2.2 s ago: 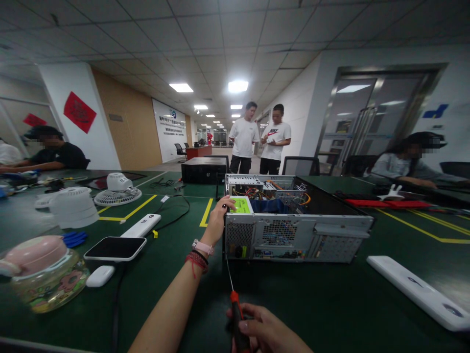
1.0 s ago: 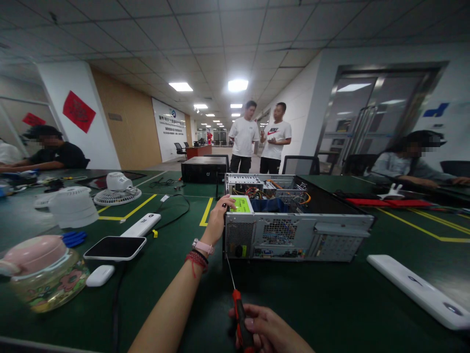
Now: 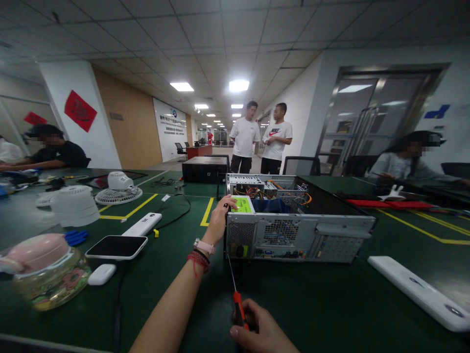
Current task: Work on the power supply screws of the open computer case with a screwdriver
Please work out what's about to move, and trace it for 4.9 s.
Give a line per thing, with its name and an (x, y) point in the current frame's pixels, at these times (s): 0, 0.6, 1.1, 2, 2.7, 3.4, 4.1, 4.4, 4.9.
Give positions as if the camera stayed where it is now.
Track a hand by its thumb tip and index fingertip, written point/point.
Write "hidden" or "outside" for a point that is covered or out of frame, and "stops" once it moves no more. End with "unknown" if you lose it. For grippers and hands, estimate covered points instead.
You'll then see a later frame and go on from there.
right hand: (230, 329)/(232, 319) (234, 332)/(233, 322) (233, 329)/(233, 317) (239, 319)/(237, 311) (232, 321)/(236, 315) (237, 315)/(233, 312) (229, 327)/(236, 316) (232, 325)/(235, 315) (235, 319)/(233, 313)

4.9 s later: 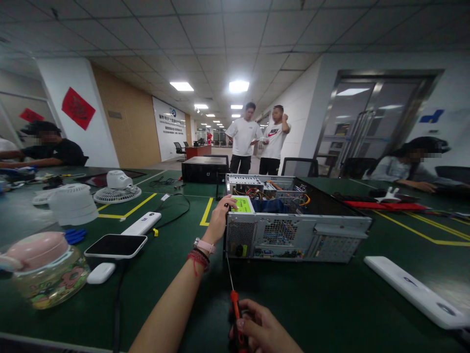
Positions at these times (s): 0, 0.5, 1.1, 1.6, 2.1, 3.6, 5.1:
red and black screwdriver: (235, 299) (236, 298) (236, 298) (236, 298) (237, 297) (237, 298) (267, 304)
right hand: (235, 316)/(232, 311) (236, 331)/(235, 309) (239, 326)/(234, 314) (241, 321)/(231, 311) (242, 312)/(236, 309) (233, 329)/(237, 313) (270, 320)/(264, 317)

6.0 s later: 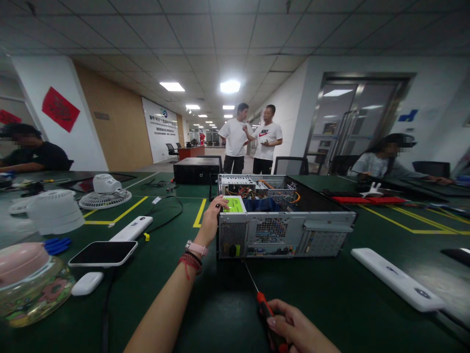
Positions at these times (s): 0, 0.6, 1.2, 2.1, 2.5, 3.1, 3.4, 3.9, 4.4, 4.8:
right hand: (265, 313)/(261, 312) (266, 315)/(264, 312) (261, 317)/(258, 315) (275, 321)/(263, 310) (270, 319)/(264, 316) (270, 319)/(261, 306) (266, 326)/(259, 314) (264, 327)/(258, 312) (276, 320)/(260, 307) (273, 325)/(261, 313)

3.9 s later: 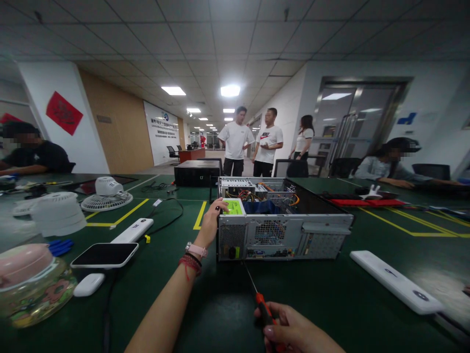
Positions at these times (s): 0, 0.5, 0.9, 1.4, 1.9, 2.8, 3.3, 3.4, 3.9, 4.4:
right hand: (263, 328)/(257, 314) (274, 321)/(259, 309) (271, 326)/(260, 315) (269, 326)/(260, 313) (275, 323)/(260, 312) (262, 328)/(259, 315) (276, 311)/(261, 312) (275, 311)/(263, 309) (268, 308)/(263, 315) (260, 315)/(260, 309)

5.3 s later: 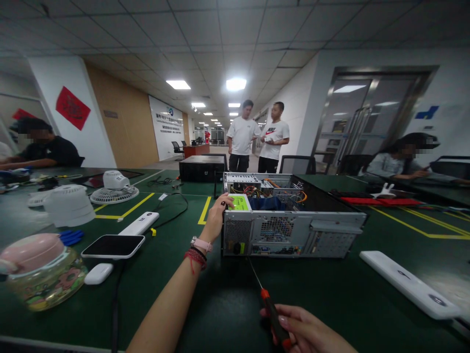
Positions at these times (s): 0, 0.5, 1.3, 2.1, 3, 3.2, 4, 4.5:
right hand: (276, 314)/(265, 311) (267, 319)/(264, 310) (278, 314)/(265, 306) (274, 319)/(264, 307) (274, 320)/(261, 313) (276, 315)/(263, 309) (277, 317)/(264, 310) (276, 313)/(263, 305)

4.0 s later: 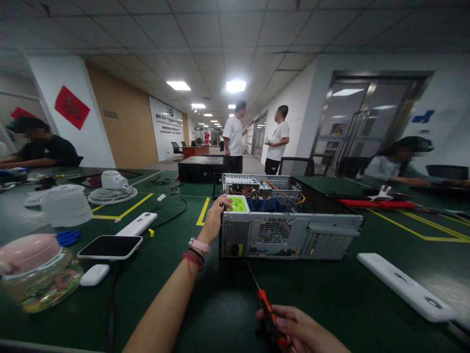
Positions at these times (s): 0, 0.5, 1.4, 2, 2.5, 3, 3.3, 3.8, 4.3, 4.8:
right hand: (275, 319)/(262, 312) (274, 315)/(261, 307) (271, 320)/(261, 310) (271, 321)/(262, 311) (271, 318)/(262, 309) (272, 318)/(262, 310) (270, 304)/(259, 309) (274, 305)/(263, 310) (272, 328)/(263, 315) (276, 320)/(266, 311)

